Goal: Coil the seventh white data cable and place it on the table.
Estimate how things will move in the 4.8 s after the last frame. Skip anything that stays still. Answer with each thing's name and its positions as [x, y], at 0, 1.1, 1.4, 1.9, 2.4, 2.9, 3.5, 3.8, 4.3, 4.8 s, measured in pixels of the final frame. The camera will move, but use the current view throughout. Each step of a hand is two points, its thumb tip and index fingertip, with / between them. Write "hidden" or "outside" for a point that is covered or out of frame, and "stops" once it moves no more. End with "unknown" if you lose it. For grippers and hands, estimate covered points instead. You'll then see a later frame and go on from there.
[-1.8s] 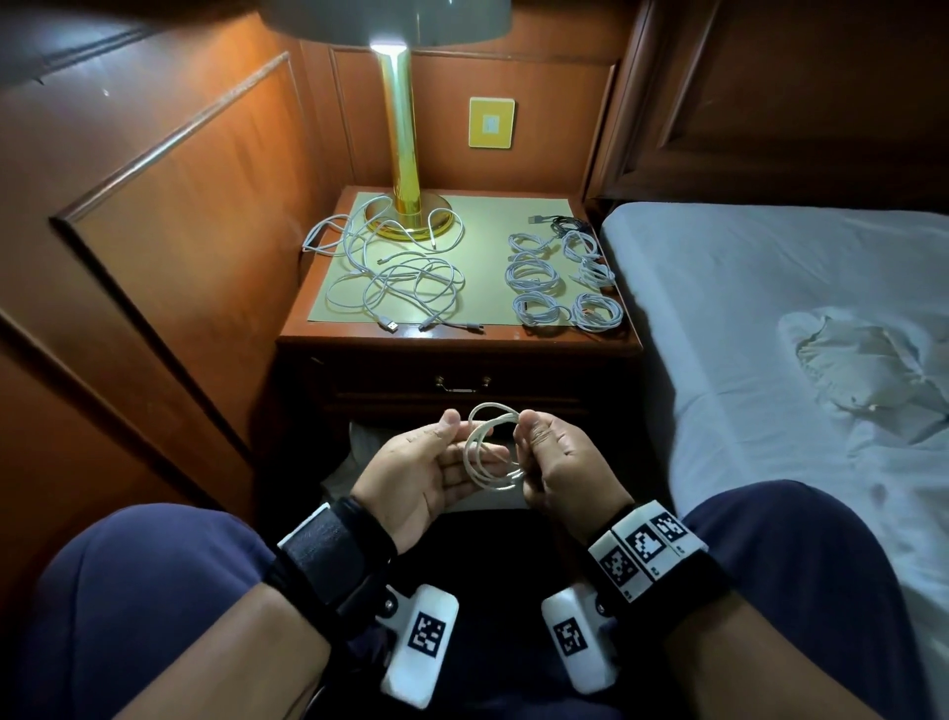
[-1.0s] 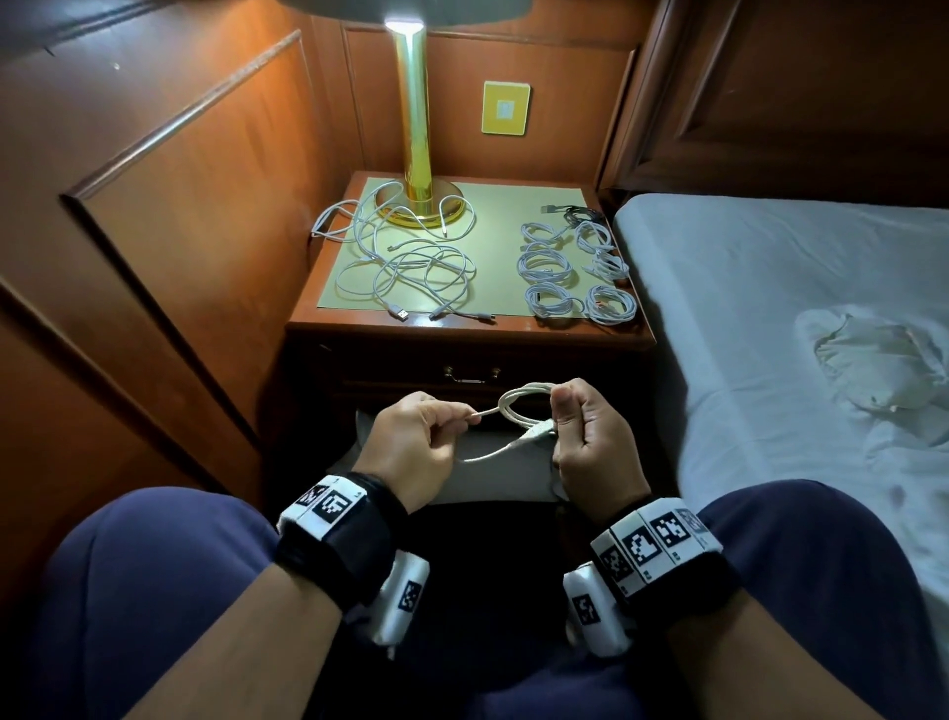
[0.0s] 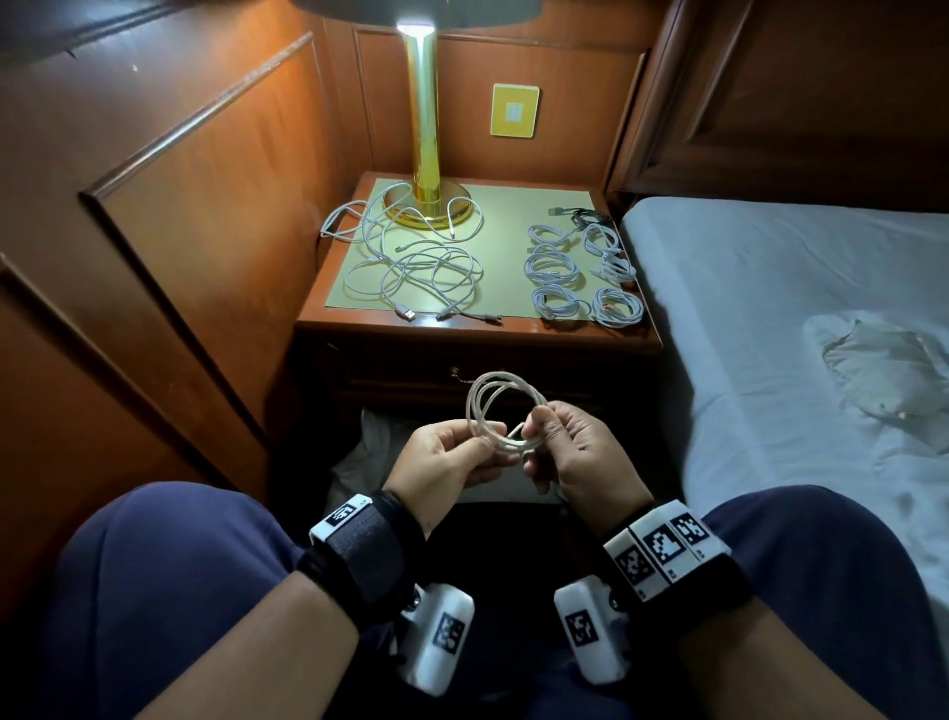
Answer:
white data cable: [506, 411] [506, 435] [507, 415] [501, 409] [489, 417] [502, 417] [506, 415] [504, 412] [504, 405] [500, 357]
left hand: [495, 436]/[509, 436] [523, 502]/[497, 427] [523, 467]/[492, 416] [498, 453]/[482, 432] [488, 433]/[493, 425] [495, 427]/[510, 429] [488, 426]/[502, 433] [483, 426]/[502, 424] [480, 413]/[482, 413] [467, 361]/[465, 365]
right hand: [537, 407]/[525, 438] [529, 413]/[518, 445] [540, 402]/[525, 433] [530, 410]/[513, 435] [513, 423]/[506, 437] [527, 421]/[519, 436] [535, 401]/[529, 402] [526, 400]/[522, 407] [538, 419]/[522, 401] [514, 376]/[515, 363]

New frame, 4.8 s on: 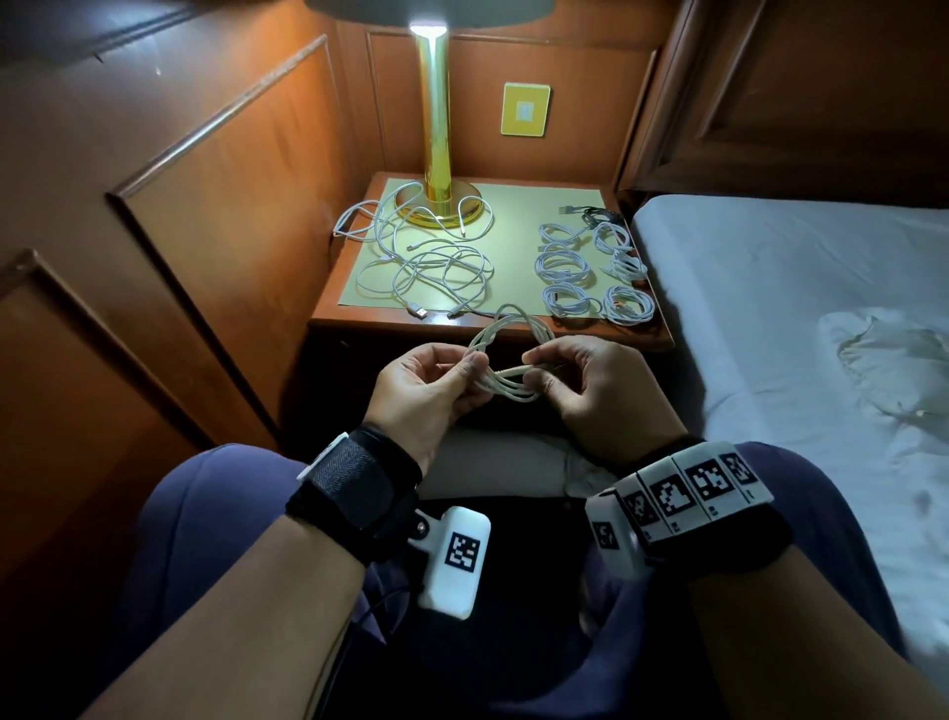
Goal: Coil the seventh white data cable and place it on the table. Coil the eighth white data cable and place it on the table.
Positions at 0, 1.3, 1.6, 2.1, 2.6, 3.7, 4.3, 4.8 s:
white data cable: [512, 353] [529, 293] [549, 224] [543, 207] [533, 215] stops
left hand: [479, 356]/[477, 361] [473, 299]/[472, 296] [473, 213]/[477, 214] [466, 188]/[471, 187] [468, 184]/[474, 181] [406, 268]/[407, 278] [422, 285]/[412, 284] [404, 261]/[421, 252]
right hand: [526, 372]/[527, 359] [545, 293]/[558, 282] [556, 229]/[562, 228] [554, 208]/[548, 213] [545, 206]/[550, 214] [481, 308]/[488, 316] [443, 294]/[454, 303] [470, 257]/[481, 262]

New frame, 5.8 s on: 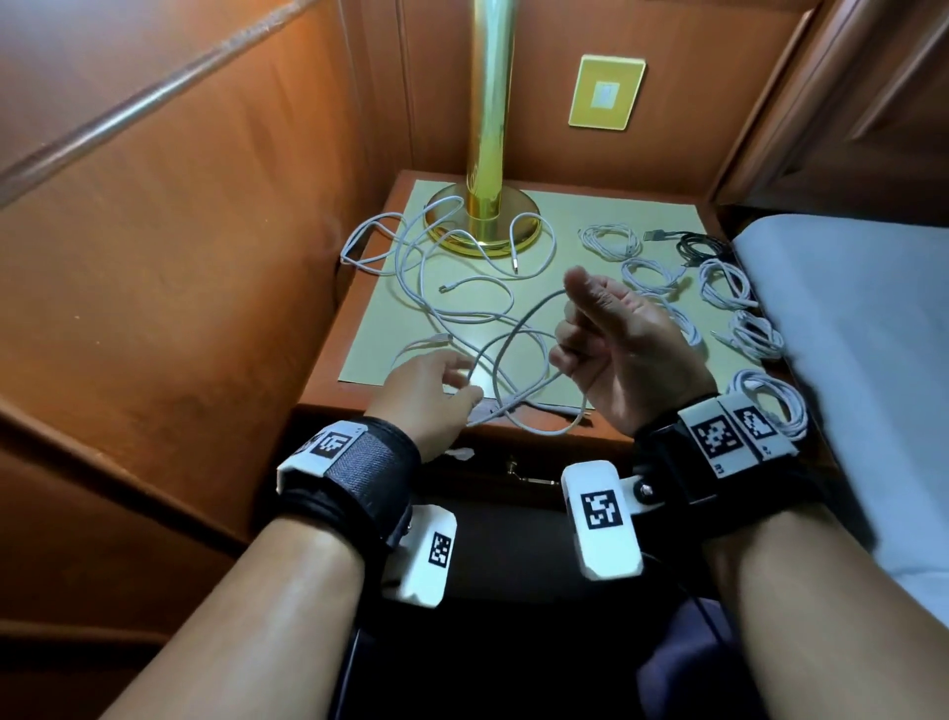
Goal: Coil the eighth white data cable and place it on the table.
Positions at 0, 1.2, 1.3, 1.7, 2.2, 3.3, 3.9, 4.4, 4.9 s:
white data cable: [519, 364] [580, 674] [592, 629] [633, 715] outside [622, 707] [597, 678] [731, 569] [678, 635]
left hand: [476, 385]/[477, 365] outside outside outside outside outside outside [510, 649]/[515, 663] outside
right hand: [574, 277]/[587, 296] outside outside outside outside outside outside [923, 679]/[884, 680] outside

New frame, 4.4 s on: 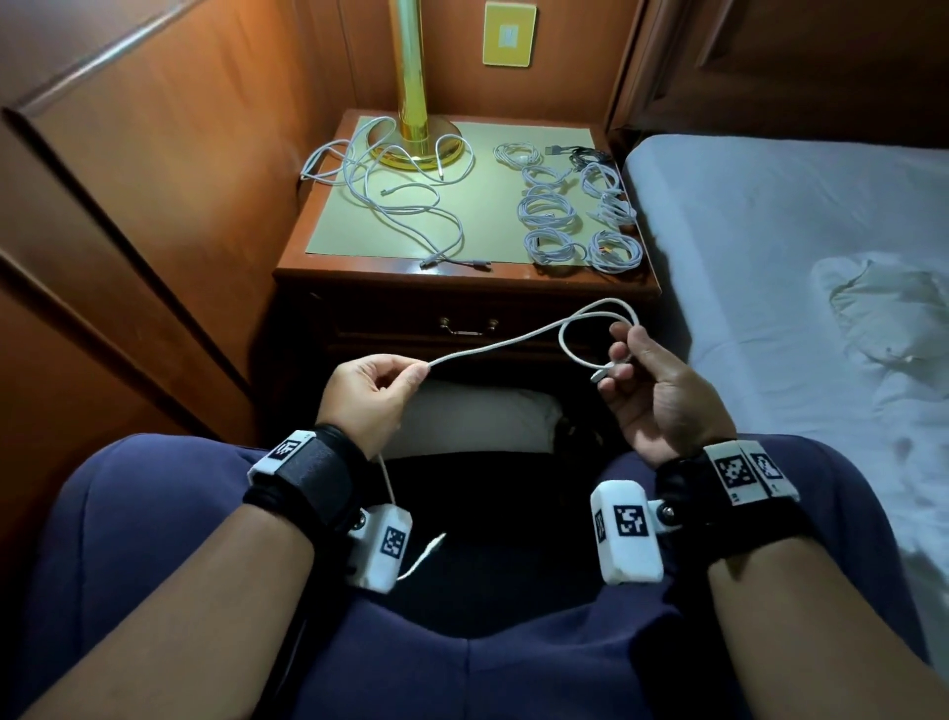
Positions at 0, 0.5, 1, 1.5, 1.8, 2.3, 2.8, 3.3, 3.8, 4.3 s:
white data cable: [571, 334] [536, 374] [539, 388] [496, 439] [497, 432] [500, 406] [512, 388] [508, 394] [525, 373] [503, 397]
left hand: [422, 363]/[426, 372] [457, 405]/[469, 405] [479, 423]/[493, 424] [475, 395]/[472, 386] [472, 385]/[490, 400] [486, 379]/[481, 411] [481, 374]/[486, 403] [464, 364]/[472, 383] [434, 383]/[451, 380] [458, 377]/[483, 384]
right hand: [632, 328]/[611, 329] [552, 366]/[533, 374] [514, 391]/[515, 409] [507, 411]/[503, 438] [520, 386]/[532, 422] [536, 369]/[533, 406] [555, 359]/[551, 390] [552, 352]/[563, 399] [576, 340]/[586, 389] [543, 357]/[556, 402]

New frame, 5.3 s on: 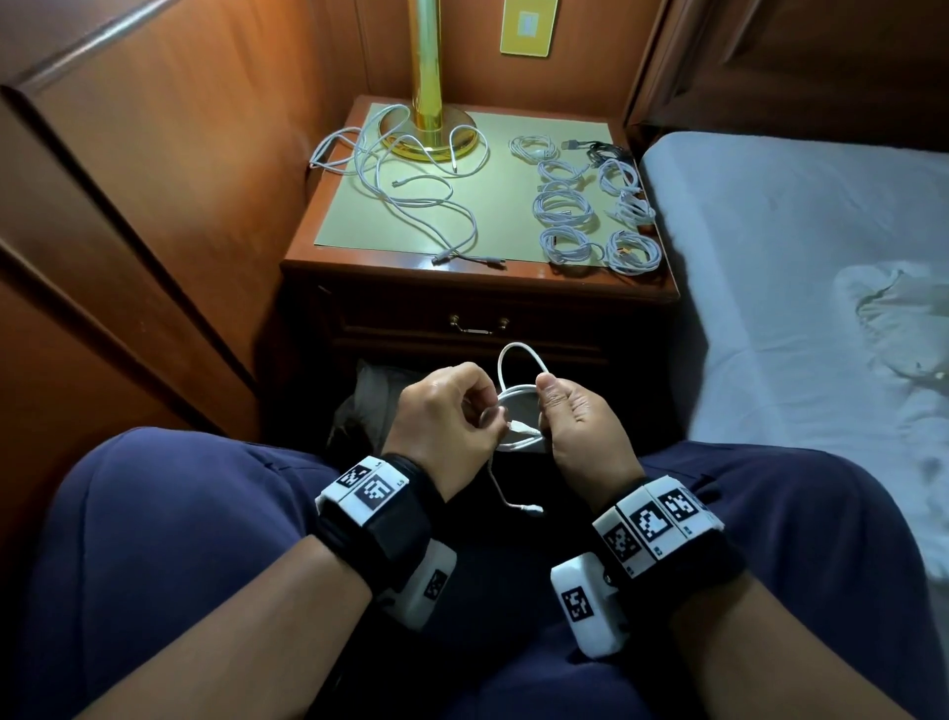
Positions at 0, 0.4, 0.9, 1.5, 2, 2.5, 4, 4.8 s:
white data cable: [517, 410] [516, 406] [529, 404] [573, 356] [594, 336] [549, 360] [519, 417] [525, 268]
left hand: [500, 411]/[492, 410] [505, 424]/[491, 415] [551, 436]/[520, 416] [465, 338]/[423, 374] [465, 384]/[477, 374] [510, 423]/[523, 423] [501, 404]/[490, 430] [505, 250]/[498, 275]
right hand: [542, 373]/[541, 420] [542, 373]/[540, 418] [558, 365]/[556, 413] [625, 323]/[615, 369] [658, 323]/[647, 358] [599, 340]/[585, 373] [539, 366]/[538, 410] [556, 216]/[559, 258]

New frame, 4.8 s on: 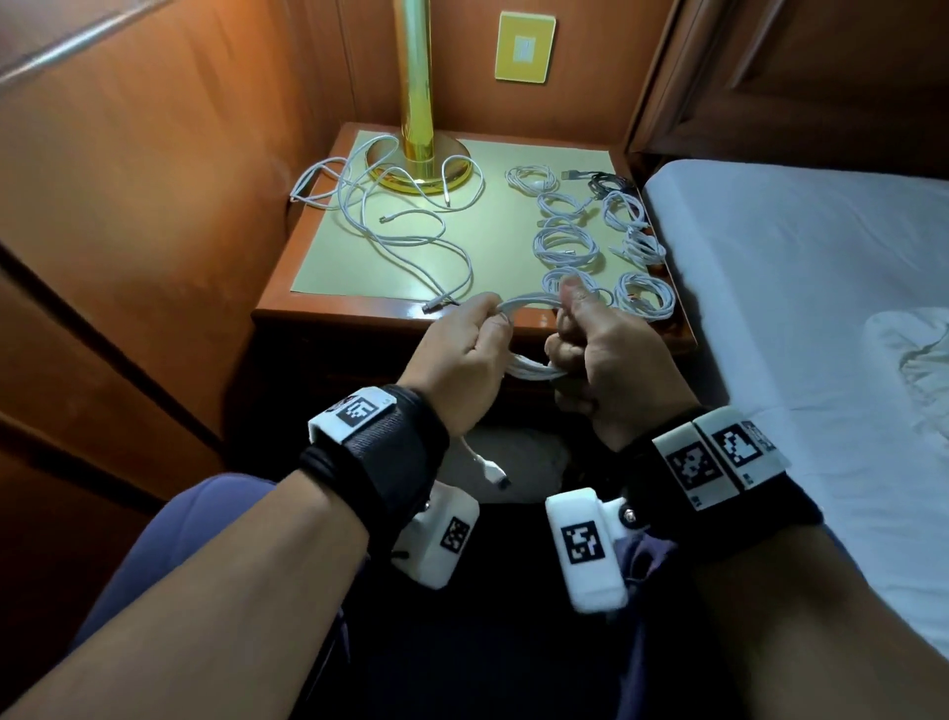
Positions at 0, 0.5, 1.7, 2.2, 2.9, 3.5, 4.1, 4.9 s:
white data cable: [531, 337] [517, 243] [537, 249] [571, 232] [567, 231] [535, 234] [529, 235] [533, 249]
left hand: [507, 318]/[498, 343] [479, 222]/[495, 222] [525, 230]/[522, 215] [488, 256]/[484, 247] [515, 262]/[512, 288] [536, 235]/[529, 278] [521, 238]/[523, 253] [534, 251]/[536, 270]
right hand: [567, 277]/[572, 328] [551, 193]/[561, 234] [566, 202]/[571, 272] [631, 190]/[601, 245] [614, 188]/[596, 246] [576, 206]/[560, 253] [555, 225]/[541, 256] [549, 243]/[562, 245]

